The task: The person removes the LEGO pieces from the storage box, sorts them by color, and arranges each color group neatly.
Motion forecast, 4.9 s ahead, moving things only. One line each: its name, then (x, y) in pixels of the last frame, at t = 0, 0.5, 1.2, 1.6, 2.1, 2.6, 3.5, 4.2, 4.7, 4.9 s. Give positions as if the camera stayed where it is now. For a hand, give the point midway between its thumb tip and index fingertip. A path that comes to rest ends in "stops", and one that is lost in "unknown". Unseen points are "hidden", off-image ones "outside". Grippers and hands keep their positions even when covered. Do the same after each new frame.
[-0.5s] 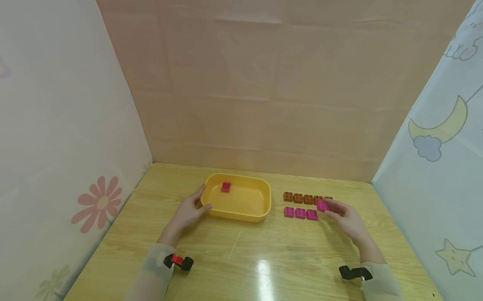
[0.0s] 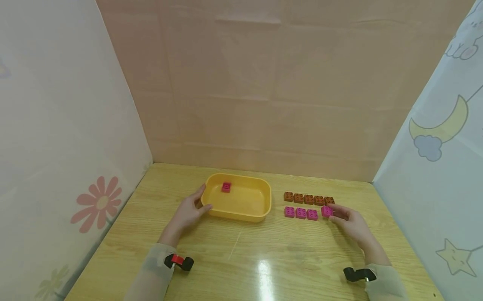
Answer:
right hand: (334, 214) (331, 217) (330, 217) (330, 217) (331, 216) (336, 211) (307, 194) (259, 191) (237, 187) (232, 187)

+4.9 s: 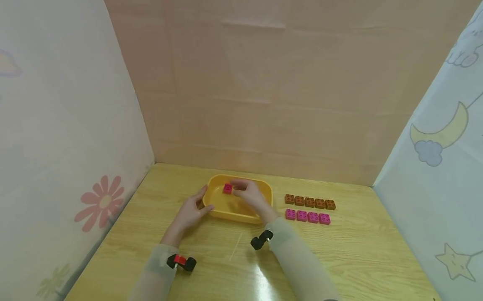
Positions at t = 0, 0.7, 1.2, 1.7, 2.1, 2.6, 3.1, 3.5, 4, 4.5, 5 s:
pink LEGO brick: (228, 189) (227, 188) (227, 189) (227, 190) (227, 190) (227, 190) (226, 190) (231, 189) (244, 181) (275, 182) (308, 187)
right hand: (234, 188) (231, 188) (230, 189) (230, 191) (230, 192) (229, 192) (229, 193) (232, 190) (248, 182) (279, 179) (312, 186)

